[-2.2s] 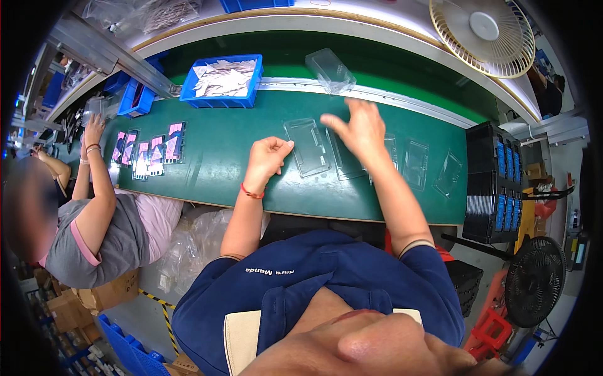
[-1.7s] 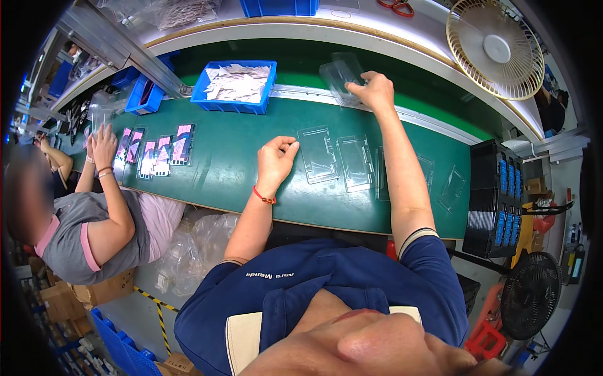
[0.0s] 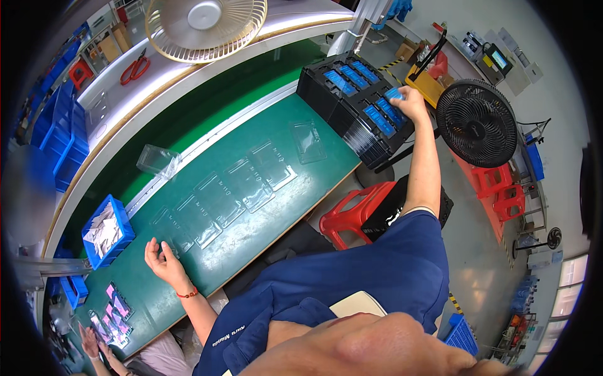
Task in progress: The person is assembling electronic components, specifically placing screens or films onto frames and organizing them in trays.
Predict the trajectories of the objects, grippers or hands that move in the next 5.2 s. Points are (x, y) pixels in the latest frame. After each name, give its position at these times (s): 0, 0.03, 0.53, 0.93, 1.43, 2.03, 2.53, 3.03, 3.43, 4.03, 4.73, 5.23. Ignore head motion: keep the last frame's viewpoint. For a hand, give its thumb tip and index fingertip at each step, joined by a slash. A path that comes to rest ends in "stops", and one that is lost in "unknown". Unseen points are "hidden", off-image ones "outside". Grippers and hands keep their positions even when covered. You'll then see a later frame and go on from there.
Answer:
blue-labelled battery: hidden hidden hidden hidden hidden hidden hidden hidden (202, 233) (170, 237) (164, 238) (164, 238)
blue-labelled battery: hidden hidden hidden hidden hidden hidden hidden hidden hidden hidden (171, 255) (202, 214)
left hand: (161, 244)/(152, 239) (161, 244)/(153, 239) (161, 244)/(156, 240) (160, 247)/(156, 242) (160, 247)/(157, 243) (160, 247)/(158, 243) (161, 247)/(158, 243) (197, 235)/(190, 221) (215, 240)/(215, 221) (191, 269)/(182, 259) (207, 249)/(199, 238) (212, 239)/(207, 226)
right hand: (391, 102)/(397, 92) (388, 105)/(394, 95) (375, 110)/(386, 105) (367, 111)/(378, 106) (353, 71)/(366, 60) (341, 76)/(356, 64) (324, 83)/(344, 70) (283, 95)/(290, 93) (196, 223)/(192, 219) (173, 226)/(162, 211) (201, 225)/(187, 202) (221, 199)/(214, 175)

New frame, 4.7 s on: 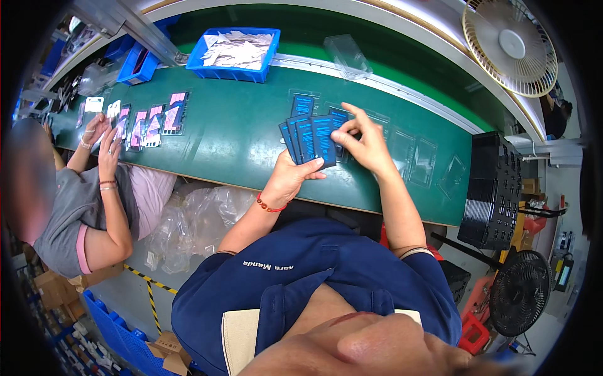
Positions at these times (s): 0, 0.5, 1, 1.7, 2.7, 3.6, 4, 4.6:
blue-labelled battery: (337, 126) (267, 127) stops
blue-labelled battery: (323, 141) (366, 140) (303, 130) stops
blue-labelled battery: hidden (334, 141) (400, 152) (340, 138) stops
blue-labelled battery: hidden hidden (348, 144) (419, 161) (372, 137) stops
blue-labelled battery: hidden hidden (334, 136) (360, 147) (431, 158) (402, 137) (402, 137) (401, 142)
clear plastic tray: (452, 177) (452, 177) (452, 177) (452, 177) (430, 162) (402, 140) stops
left hand: (320, 159)/(320, 144) (334, 159)/(337, 144) (350, 156)/(356, 141) (371, 162)/(372, 150) (352, 155)/(346, 123) (230, 60)/(258, 48) (228, 45)/(229, 40) (238, 121)/(239, 115)
right hand: (335, 138)/(342, 110) (366, 138)/(379, 117) (400, 151)/(410, 134) (417, 158)/(433, 147) (432, 156)/(442, 157) (402, 136)/(410, 134) (402, 135)/(412, 131) (250, 109)/(253, 103)

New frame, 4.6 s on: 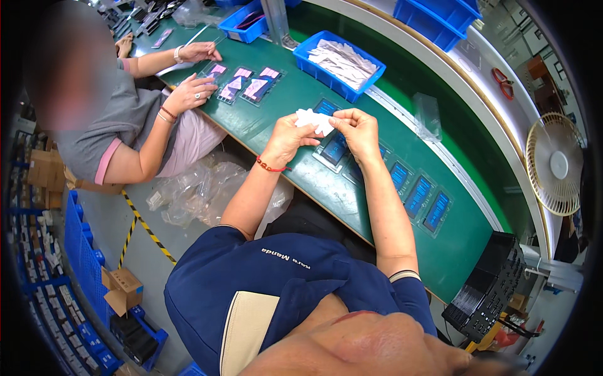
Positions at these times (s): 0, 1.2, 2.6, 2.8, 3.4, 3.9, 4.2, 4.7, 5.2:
white triangular piece: hidden (356, 155) (371, 157) stops
white triangular piece: hidden hidden (375, 178) (378, 179) (436, 209) stops
black slotted tray: hidden hidden hidden hidden hidden (504, 291) (510, 298) (395, 364) (394, 365)
left hand: (316, 124)/(318, 119) (347, 155)/(348, 151) (374, 183)/(379, 179) (374, 184)/(381, 170) (385, 196)/(393, 175) (376, 205)/(386, 190) stops
right hand: (331, 119)/(336, 116) (361, 157)/(362, 153) (408, 193)/(411, 193) (412, 201)/(417, 201) (435, 209)/(443, 208) (481, 289)/(495, 287) (487, 302)/(499, 300) (410, 346)/(407, 353) (409, 341)/(407, 347)

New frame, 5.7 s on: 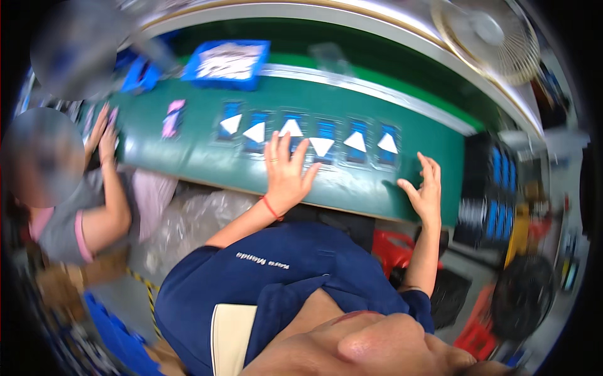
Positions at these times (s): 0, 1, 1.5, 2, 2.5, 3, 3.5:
blue-labelled battery: (256, 132) (234, 136) (185, 133) stops
blue-labelled battery: (291, 129) (268, 149) (214, 146) stops
blue-labelled battery: (388, 145) (383, 154) (325, 172) stops
white triangular piece: (255, 133) (233, 138) (184, 135) stops
white triangular piece: (291, 128) (268, 146) (213, 143) stops
white triangular piece: (387, 144) (383, 153) (326, 170) stops
clear plastic tray: (388, 147) (384, 155) (327, 173) stops
clear plastic bag: hidden (228, 267) (249, 238) (266, 230) (274, 227) stops
left hand: (317, 165)/(305, 143) (268, 171)/(243, 164) (268, 244)/(267, 237) (265, 225)/(265, 225) (273, 207)/(274, 207) (274, 210)/(277, 210) (279, 208)/(284, 207)
right hand: (404, 181)/(424, 158) (398, 144)/(397, 135) (373, 140)/(372, 128) (297, 239)/(293, 230) (332, 232)/(331, 224) (335, 230)/(333, 222) (337, 229)/(335, 220)

